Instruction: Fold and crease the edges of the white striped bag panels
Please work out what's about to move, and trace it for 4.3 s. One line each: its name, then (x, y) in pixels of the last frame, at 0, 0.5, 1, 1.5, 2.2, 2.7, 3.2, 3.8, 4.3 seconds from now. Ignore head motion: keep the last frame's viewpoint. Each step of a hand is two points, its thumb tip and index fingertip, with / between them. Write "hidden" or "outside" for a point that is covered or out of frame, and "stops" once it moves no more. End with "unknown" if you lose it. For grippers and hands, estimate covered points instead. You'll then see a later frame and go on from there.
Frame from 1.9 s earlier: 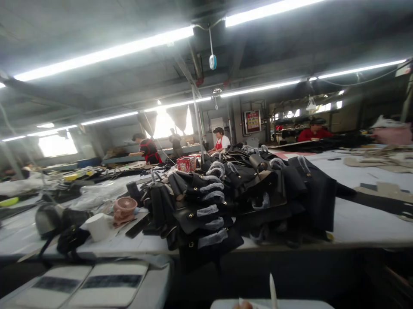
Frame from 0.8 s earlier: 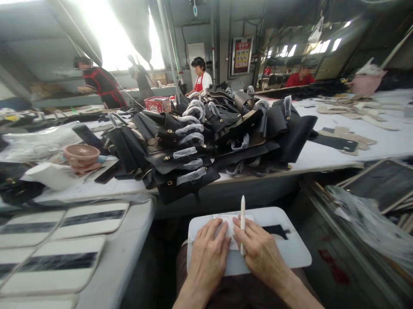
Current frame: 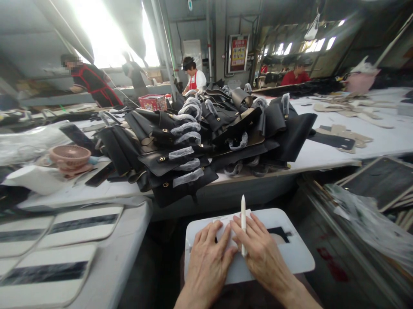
white pen: (243, 226) (259, 236) (271, 237) (263, 233) (260, 234) (265, 231) (268, 234) (270, 239) (284, 258)
left hand: (232, 247)/(233, 226) (233, 247)/(232, 227) (232, 247)/(231, 227) (231, 246)/(231, 226) (232, 247)/(231, 225) (224, 239)/(223, 222) (192, 226)/(192, 224) (191, 231)/(202, 224) (209, 247)/(230, 237)
right hand: (243, 239)/(229, 222) (255, 243)/(247, 229) (261, 232)/(255, 224) (251, 227)/(248, 223) (249, 228)/(245, 227) (253, 226)/(250, 224) (252, 227)/(250, 225) (256, 234)/(251, 223) (261, 253)/(259, 249)

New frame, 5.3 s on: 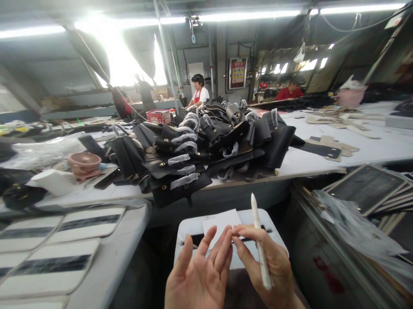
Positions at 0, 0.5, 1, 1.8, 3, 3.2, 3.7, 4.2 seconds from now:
white pen: (260, 241) (261, 241) (259, 244) (256, 256) (252, 246) (250, 248) (259, 243) (259, 243)
left hand: (193, 236)/(216, 228) (195, 239)/(219, 233) (188, 240)/(213, 234) (186, 243)/(213, 236) (195, 250)/(217, 231) (198, 253)/(219, 232) (201, 255)/(220, 229) (199, 252)/(218, 228)
right hand: (240, 240)/(238, 234) (240, 240)/(242, 240) (240, 243)/(239, 241) (237, 251)/(237, 259) (239, 247)/(233, 244) (238, 251)/(231, 244) (241, 241)/(244, 248) (240, 242)/(246, 248)

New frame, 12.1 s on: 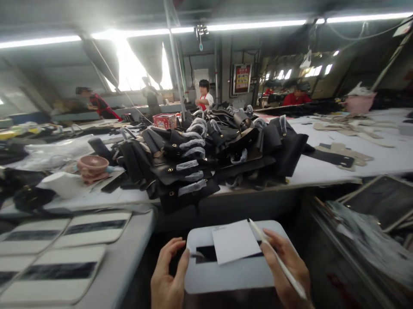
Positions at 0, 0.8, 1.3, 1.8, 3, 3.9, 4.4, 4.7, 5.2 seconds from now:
white pen: (276, 258) (276, 250) (273, 243) (255, 217) (253, 239) stops
white paper sheet: (235, 241) (236, 234) (239, 230) (236, 223) (233, 221) stops
white lap board with dark stripe: (240, 255) (241, 265) (243, 262) stops
left hand: (187, 252)/(183, 245) (260, 289)/(253, 244) (264, 289)/(256, 240) (263, 288)/(255, 242) (255, 276)/(246, 238) (251, 266)/(245, 237) (244, 256)/(246, 237) (250, 261)/(245, 237) (248, 261)/(245, 237)
right hand: (265, 248)/(264, 233) (262, 242)/(262, 235) (259, 234)/(256, 232) (245, 211)/(244, 212) (242, 230)/(241, 234) stops

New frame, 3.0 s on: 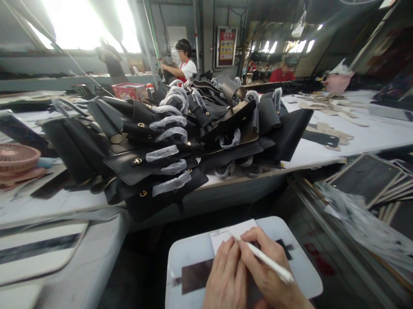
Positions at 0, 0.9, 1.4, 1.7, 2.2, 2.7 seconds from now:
left hand: (262, 296)/(247, 247) (255, 282)/(247, 246) (245, 270)/(247, 245) (253, 275)/(246, 244) (251, 276)/(246, 245) (247, 271)/(246, 245)

